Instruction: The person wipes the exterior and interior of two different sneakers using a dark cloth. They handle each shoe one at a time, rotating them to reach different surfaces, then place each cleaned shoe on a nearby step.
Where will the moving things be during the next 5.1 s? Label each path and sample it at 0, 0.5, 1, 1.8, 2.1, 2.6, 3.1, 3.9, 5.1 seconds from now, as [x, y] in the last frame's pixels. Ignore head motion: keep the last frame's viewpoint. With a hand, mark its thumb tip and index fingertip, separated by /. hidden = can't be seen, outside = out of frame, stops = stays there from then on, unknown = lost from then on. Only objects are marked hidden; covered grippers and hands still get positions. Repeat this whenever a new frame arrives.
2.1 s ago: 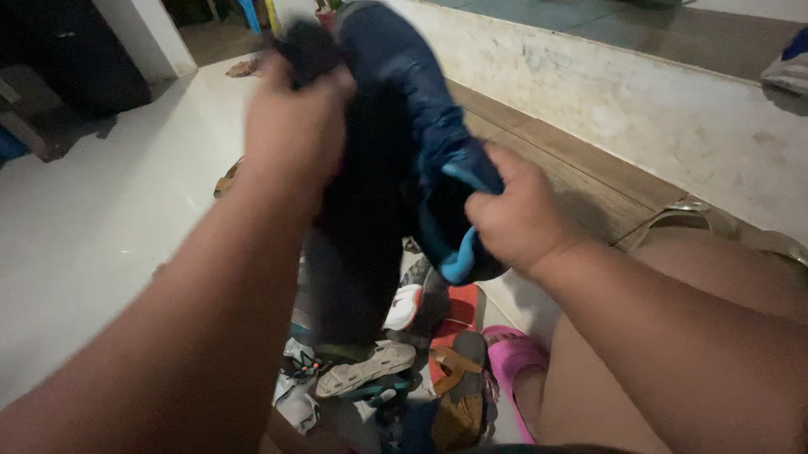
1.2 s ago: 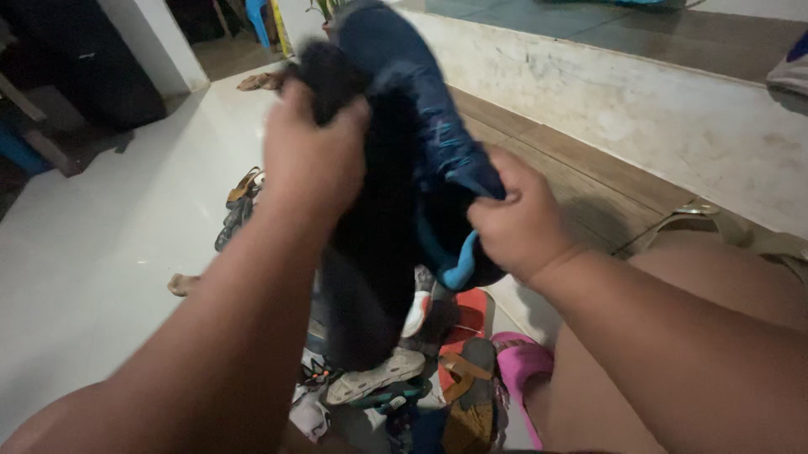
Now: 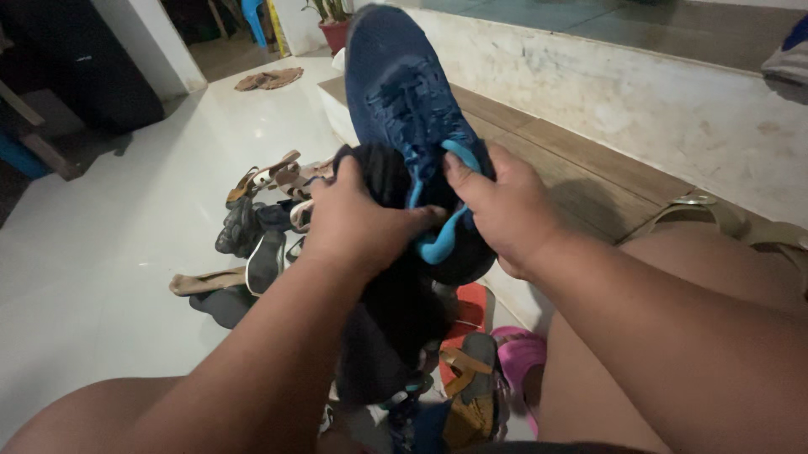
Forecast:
navy sneaker with light blue lining: [417, 139] [413, 167] [411, 155] [383, 124] [415, 140] [402, 131] [421, 128] [427, 123] [415, 140]
black cloth: [385, 288] [383, 289] [376, 275] [375, 256] [379, 267] [358, 245] [333, 244] [342, 242] [332, 183]
left hand: [439, 215]/[349, 158] [376, 183]/[351, 183] [379, 186]/[367, 174] [431, 179]/[407, 149] [403, 173]/[359, 134] [372, 139]/[351, 117] [340, 128]/[328, 111] [367, 134]/[352, 127] [367, 87]/[327, 51]
right hand: [448, 157]/[442, 164] [441, 162]/[427, 158] [436, 204]/[435, 187] [444, 201]/[475, 147] [465, 193]/[462, 163] [461, 193]/[453, 158] [473, 183]/[460, 180] [475, 175]/[475, 175] [463, 197]/[453, 164]

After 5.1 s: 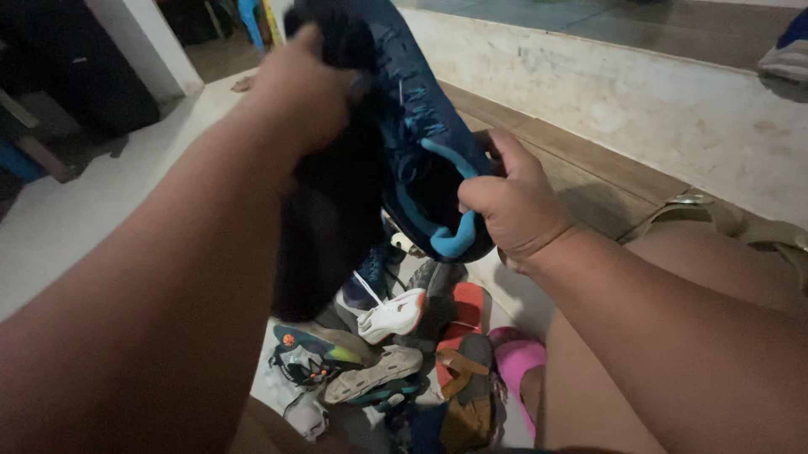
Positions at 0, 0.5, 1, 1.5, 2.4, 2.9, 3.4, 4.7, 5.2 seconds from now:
navy sneaker with light blue lining: [417, 132] [421, 128] [435, 129] [429, 131] [443, 118] [444, 121] [455, 125] [447, 117] [386, 113]
black cloth: [331, 177] [337, 154] [331, 149] [378, 266] [391, 295] [394, 278] [394, 232] [389, 324] [422, 336]
left hand: [367, 76]/[326, 39] [360, 53]/[336, 17] [325, 40]/[313, 48] [419, 156]/[401, 140] [431, 184]/[419, 169] [431, 182]/[425, 175] [409, 133]/[398, 121] [408, 182]/[419, 199] [423, 181]/[446, 207]
right hand: [466, 192]/[456, 157] [465, 190]/[452, 150] [483, 168]/[474, 166] [467, 166]/[443, 169] [485, 169]/[474, 168] [487, 166]/[461, 166] [502, 128]/[451, 131] [489, 137]/[466, 138] [429, 170]/[422, 125]

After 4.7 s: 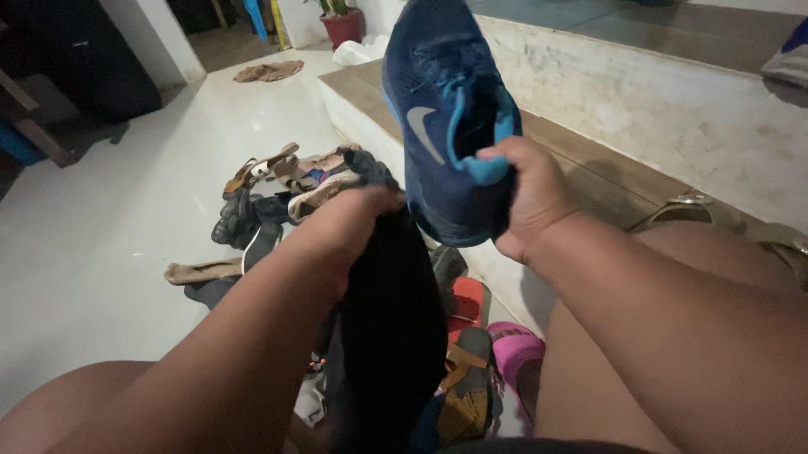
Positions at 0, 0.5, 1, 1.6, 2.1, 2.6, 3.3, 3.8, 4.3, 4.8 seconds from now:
navy sneaker with light blue lining: [448, 124] [389, 119] [306, 155] [321, 181] [305, 164] [291, 98] [350, 104] [344, 106] [245, 91] [214, 110]
black cloth: [389, 322] [421, 334] [414, 311] [466, 253] [467, 179] [388, 271] [459, 147] [451, 149] [452, 265] [429, 309]
left hand: [409, 185]/[420, 202] [424, 184]/[446, 210] [358, 176]/[394, 179] [342, 188]/[394, 210] [348, 212]/[377, 197] [319, 167]/[338, 136] [321, 210]/[291, 151] [308, 215]/[278, 160] [278, 183]/[289, 166] [261, 178]/[263, 175]
right hand: [488, 144]/[466, 144] [430, 174]/[424, 131] [433, 216]/[386, 159] [495, 179]/[484, 150] [502, 41]/[462, 37] [340, 202]/[364, 118] [374, 32]/outside [381, 35]/outside [409, 119]/[422, 77] [334, 247]/[284, 117]

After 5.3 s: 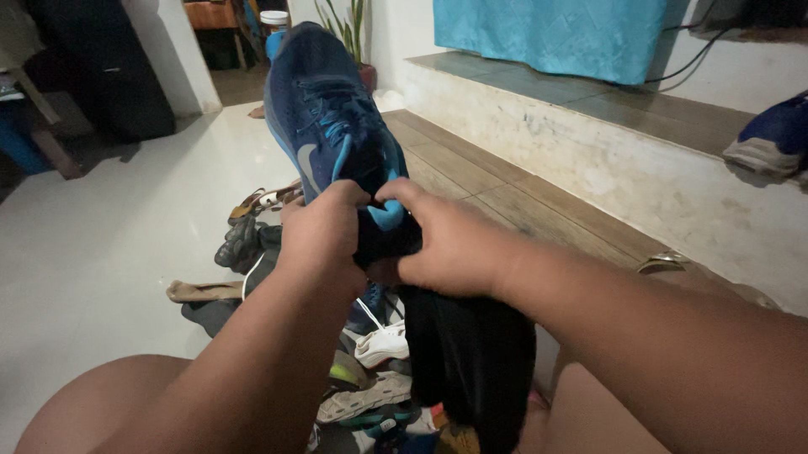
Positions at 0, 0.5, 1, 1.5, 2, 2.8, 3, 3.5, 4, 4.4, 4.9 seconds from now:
navy sneaker with light blue lining: [338, 136] [368, 123] [438, 68] [506, 107] [563, 171] [683, 113] [689, 105] [670, 115] [677, 122] [678, 123] [669, 101]
black cloth: [467, 347] [490, 353] [470, 321] [500, 335] [524, 312] [609, 206] [617, 199] [590, 222] [575, 242] [560, 248] [543, 244]
left hand: [359, 191]/[326, 194] [385, 175]/[361, 184] [420, 167]/[408, 167] [513, 297]/[520, 298] [537, 300]/[538, 304] [629, 175]/[627, 192] [632, 170]/[628, 182] [605, 191]/[602, 211] [585, 214]/[572, 237] [570, 222]/[552, 251] [550, 213]/[547, 243]
right hand: [380, 277]/[378, 194] [405, 252]/[399, 192] [416, 187]/[450, 171] [468, 187]/[489, 168] [539, 206]/[554, 189] [656, 149]/[690, 123] [662, 134]/[691, 114] [660, 123]/[688, 110] [650, 123]/[677, 110] [649, 121]/[676, 107] [555, 161]/[566, 149]

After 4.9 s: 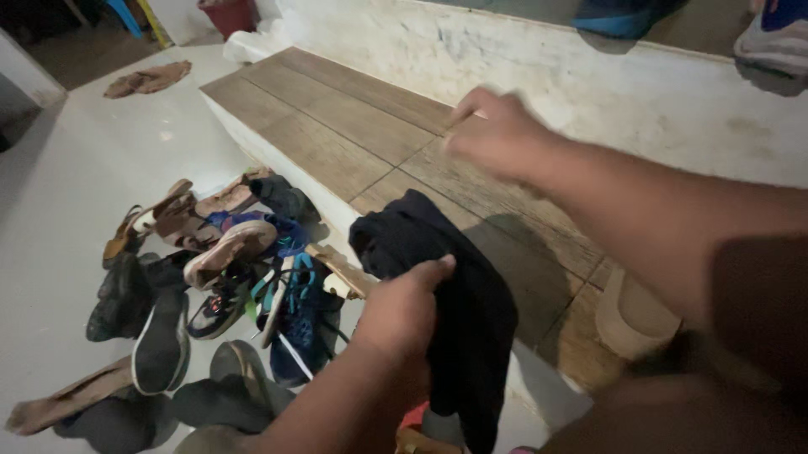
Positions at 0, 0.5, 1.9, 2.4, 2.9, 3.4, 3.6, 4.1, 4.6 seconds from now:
black cloth: [452, 303] [347, 362] outside outside outside [332, 443] outside outside outside
left hand: [450, 258]/[460, 289] [313, 288]/[341, 301] outside/[279, 404] outside/[204, 436] outside outside/[257, 425] [304, 432]/[311, 400] [284, 400]/[313, 404] [271, 406]/[298, 392]
right hand: [447, 146]/[460, 116] [292, 291]/[310, 260] [206, 426]/[224, 423] [133, 436]/outside outside/[242, 434] [282, 392]/[257, 410] [269, 425]/[240, 453] outside/[272, 439] outside/[287, 452]

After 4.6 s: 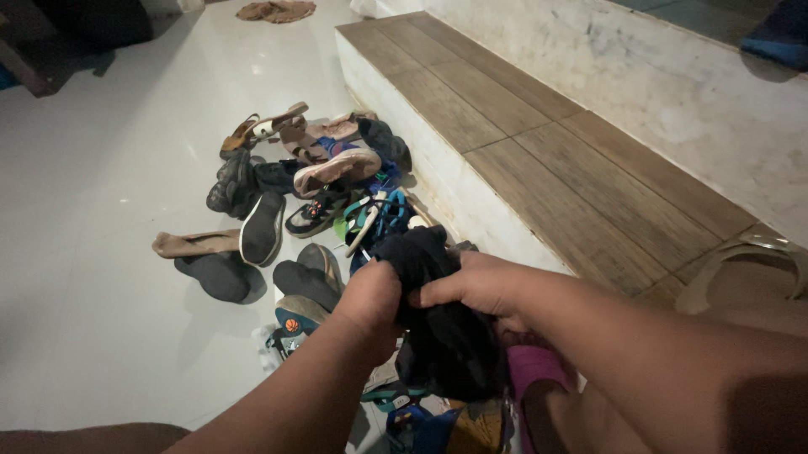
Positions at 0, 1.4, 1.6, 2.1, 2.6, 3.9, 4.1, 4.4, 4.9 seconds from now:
black cloth: [444, 315] [468, 261] [465, 261] [463, 272] [457, 266] [445, 270] [445, 273] [450, 276] [459, 286]
navy sneaker with light blue lining: [381, 227] [381, 227] [381, 227] [381, 227] [381, 227] [390, 246] [386, 254] [381, 250] [379, 229]
left hand: [412, 254]/[429, 254] [383, 264]/[385, 271] [374, 262]/[373, 269] [368, 263]/[362, 274] [362, 263]/[355, 283] [373, 264]/[372, 271] [366, 263]/[353, 270] [360, 243]/[345, 237] [356, 210]/[342, 208]
right hand: [417, 298]/[410, 294] [466, 211]/[480, 218] [461, 215]/[481, 219] [458, 226]/[458, 231] [456, 228]/[450, 235] [435, 248]/[438, 243] [435, 252]/[441, 239] [435, 250]/[454, 240] [439, 245]/[458, 222]

